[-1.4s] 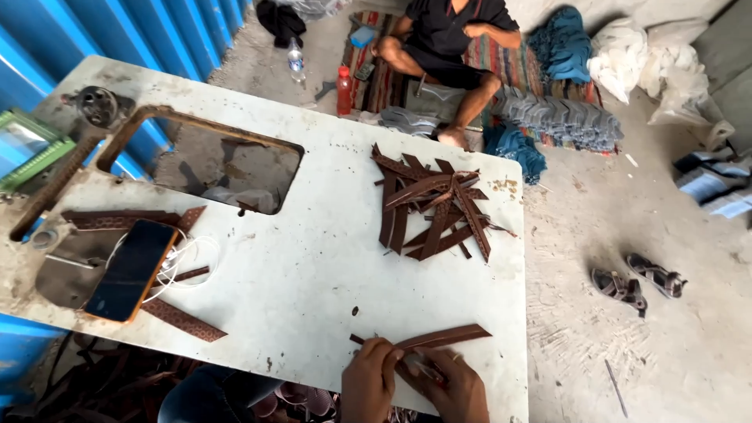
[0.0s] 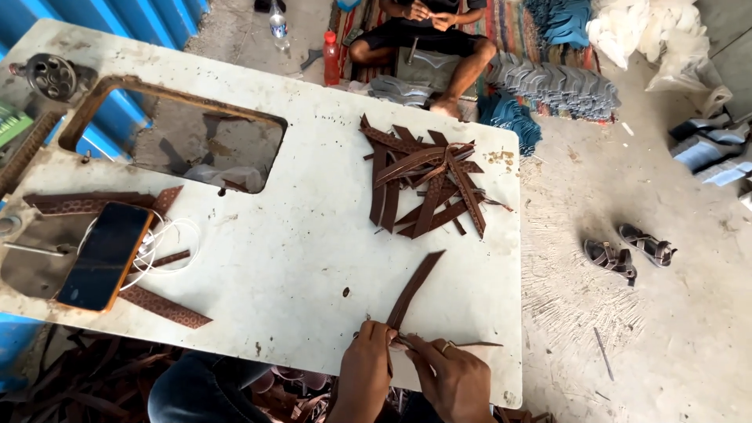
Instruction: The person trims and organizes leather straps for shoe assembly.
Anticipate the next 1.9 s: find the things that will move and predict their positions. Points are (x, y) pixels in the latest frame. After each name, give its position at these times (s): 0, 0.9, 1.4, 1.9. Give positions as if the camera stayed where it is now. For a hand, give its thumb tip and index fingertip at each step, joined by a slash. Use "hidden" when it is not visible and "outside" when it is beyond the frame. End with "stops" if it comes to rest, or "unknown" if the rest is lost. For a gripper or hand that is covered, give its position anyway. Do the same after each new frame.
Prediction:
left hand: (390, 339)/(387, 337) (382, 336)/(381, 338) (373, 336)/(379, 336) (375, 337)/(378, 338)

